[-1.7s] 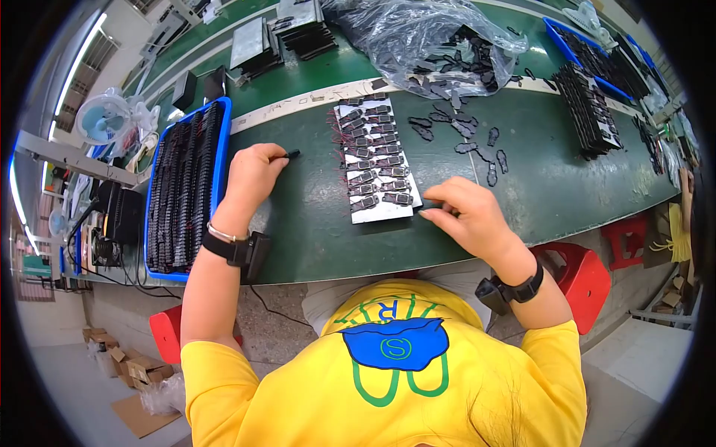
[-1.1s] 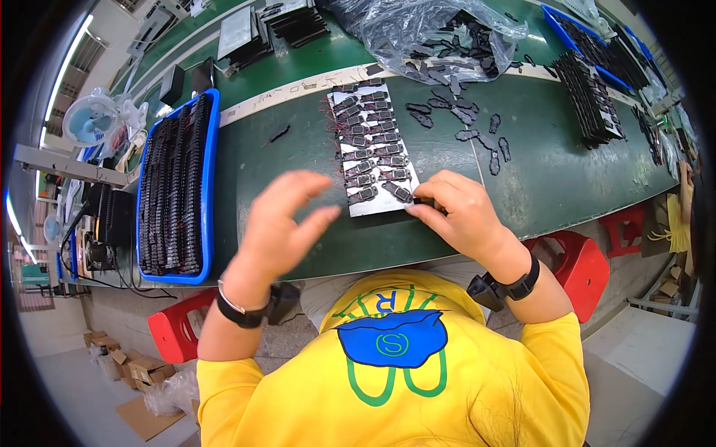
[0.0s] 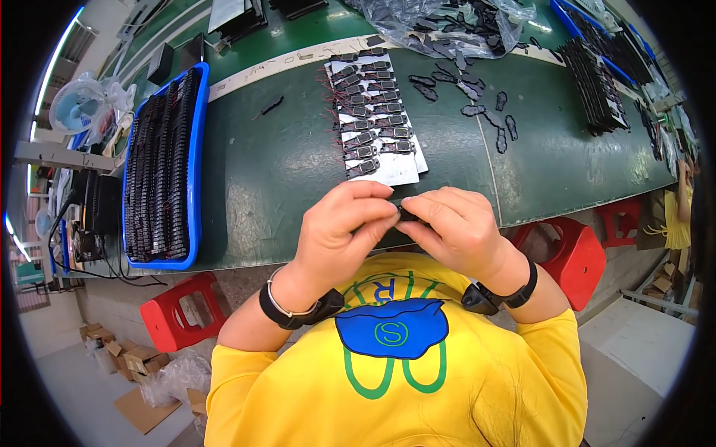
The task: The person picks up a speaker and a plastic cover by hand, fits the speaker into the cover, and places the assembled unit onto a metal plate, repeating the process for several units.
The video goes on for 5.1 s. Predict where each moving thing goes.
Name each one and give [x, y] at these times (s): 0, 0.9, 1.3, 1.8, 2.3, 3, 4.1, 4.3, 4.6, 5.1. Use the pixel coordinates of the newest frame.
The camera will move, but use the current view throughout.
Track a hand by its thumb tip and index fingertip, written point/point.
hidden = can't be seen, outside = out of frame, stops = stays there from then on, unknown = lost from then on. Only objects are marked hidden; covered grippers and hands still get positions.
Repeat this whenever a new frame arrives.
small speaker with red wires: [399, 210] [397, 225] [395, 231] [392, 236] [397, 245] [415, 233] [405, 234] stops
black plastic cover: [493, 117] [493, 117] [493, 117] [493, 117] [492, 116] [499, 132] [408, 233] stops
left hand: [388, 218]/[391, 206] [381, 225]/[388, 216] [386, 224]/[391, 221] [377, 228]/[384, 230] [372, 235]/[378, 236] [387, 225]/[393, 227] [385, 221]/[399, 226] stops
right hand: [406, 223]/[410, 205] [411, 237]/[413, 225] [411, 239]/[410, 231] [415, 244]/[412, 230] [495, 124]/[495, 110] [499, 154]/[503, 135] [426, 241]/[420, 224] stops

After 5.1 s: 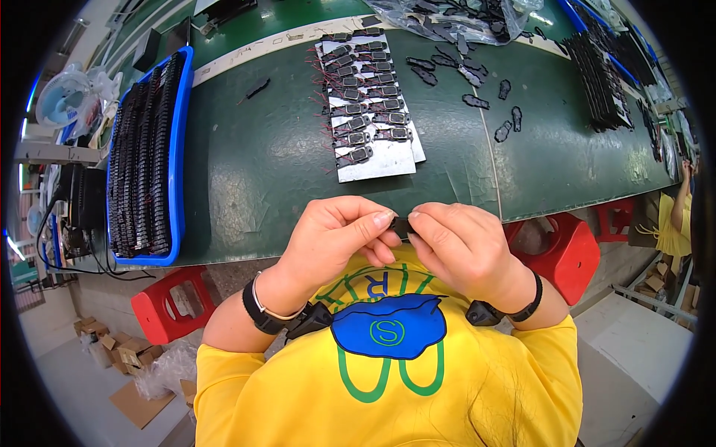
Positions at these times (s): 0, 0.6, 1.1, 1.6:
left hand: [381, 215]/[393, 216] [385, 229]/[386, 219] [370, 237]/[375, 228] [386, 245]/[387, 226]
right hand: [426, 233]/[421, 217] [410, 232]/[411, 213] [401, 248]/[405, 224] [405, 241]/[417, 230]

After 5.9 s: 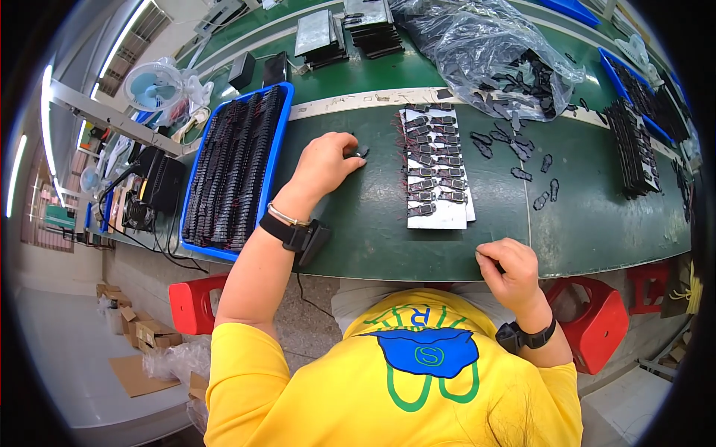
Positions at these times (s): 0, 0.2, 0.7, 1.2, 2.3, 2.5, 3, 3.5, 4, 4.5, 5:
small speaker with red wires: [351, 153] [355, 153] [410, 245] [444, 276] [440, 274] [441, 273] [442, 270] [443, 270] [439, 274] stops
black plastic cover: [351, 152] [355, 153] [411, 245] [446, 275] [441, 274] [443, 273] [443, 270] [443, 271] [440, 274] stops
left hand: [356, 158]/[353, 147] [356, 162]/[353, 151] [390, 249]/[398, 230] [423, 286]/[437, 270] [431, 284]/[440, 265] [427, 280]/[436, 263] [425, 265]/[434, 261] [425, 264]/[436, 264] [427, 280]/[431, 272] [429, 285]/[428, 275] [433, 281]/[439, 262]
right hand: [482, 254]/[484, 252] [483, 254]/[484, 252] [464, 275]/[469, 250] [448, 284]/[444, 266] [454, 282]/[458, 268] [458, 281]/[460, 268] [456, 278]/[461, 265] [454, 279]/[459, 265] [455, 280]/[458, 267] [445, 290]/[451, 273] [447, 288]/[451, 275]

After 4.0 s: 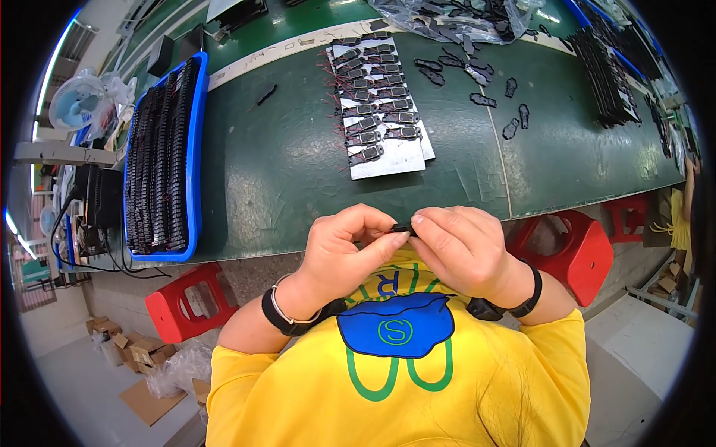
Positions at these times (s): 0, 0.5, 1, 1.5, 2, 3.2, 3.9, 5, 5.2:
small speaker with red wires: [402, 229] [404, 235] [407, 234] [385, 220] [384, 224] [359, 220] [375, 235] [372, 239] [376, 225]
black plastic cover: [403, 229] [409, 235] [412, 234] [393, 222] [391, 226] [369, 221] [384, 237] [380, 242] [382, 228]
left hand: [389, 238]/[392, 228] [392, 245]/[387, 234] [395, 240]/[399, 216] [366, 223]/[376, 214] [367, 231]/[370, 218] [358, 237]/[347, 205] [366, 245]/[369, 229] [368, 247]/[362, 234] [369, 242]/[361, 221]
right hand: [422, 234]/[423, 219] [413, 248]/[416, 227] [414, 246]/[416, 229] [397, 242]/[394, 213] [381, 240]/[395, 226] [360, 238]/[378, 224] [380, 241]/[391, 235] [377, 247]/[381, 238] [376, 240]/[374, 232]

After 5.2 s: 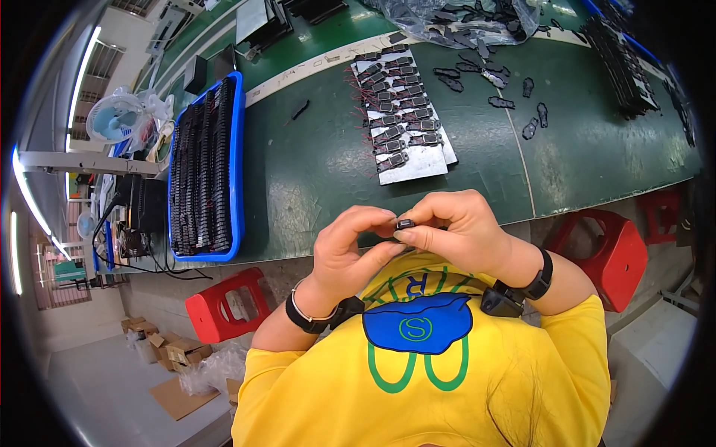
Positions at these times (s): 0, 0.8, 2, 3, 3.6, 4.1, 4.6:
black plastic cover: [404, 225] [405, 238] [300, 111] stops
small speaker with red wires: [393, 162] [393, 162] [393, 162] [393, 162] [393, 162] [398, 176] [398, 212]
left hand: [397, 241]/[389, 221] [396, 244]/[400, 226] [300, 111]/[295, 110] [300, 118]/[296, 99] [374, 217]/[369, 202] [375, 218]/[372, 212] [389, 214]/[390, 199]
right hand: [404, 239]/[402, 232] [421, 243]/[419, 229] [503, 195]/[508, 182] unknown

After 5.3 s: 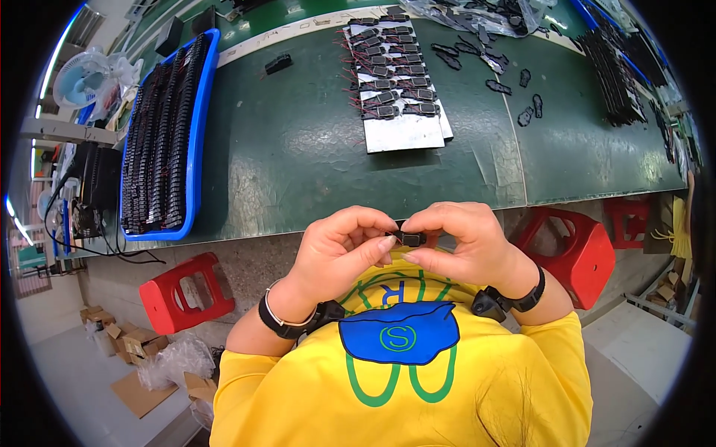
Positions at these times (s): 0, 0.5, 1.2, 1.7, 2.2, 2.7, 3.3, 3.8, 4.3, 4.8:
small speaker with red wires: [411, 238] [417, 231] [409, 227] [408, 226] [413, 227] [401, 248] [397, 223] [401, 226] [411, 218] [408, 234]
black plastic cover: [499, 87] [499, 87] [499, 87] [499, 87] [499, 87] [499, 87] [486, 90] [499, 128] [497, 122] [420, 236]
left hand: [385, 246]/[391, 227] [393, 245]/[398, 232] [397, 249]/[404, 237] [392, 229]/[399, 215] [396, 227]/[401, 222] [372, 230]/[378, 233] [367, 216]/[373, 213] [371, 218]/[378, 216] [378, 207]/[384, 211] [391, 221]/[401, 225]
right hand: [410, 254]/[408, 229] [414, 249]/[418, 227] [419, 246]/[416, 232] [420, 243]/[420, 228] [421, 244]/[422, 231] [500, 171]/[503, 145] [485, 99]/[480, 85] [508, 140]/[508, 127] [504, 137]/[503, 121] [439, 247]/[432, 229]

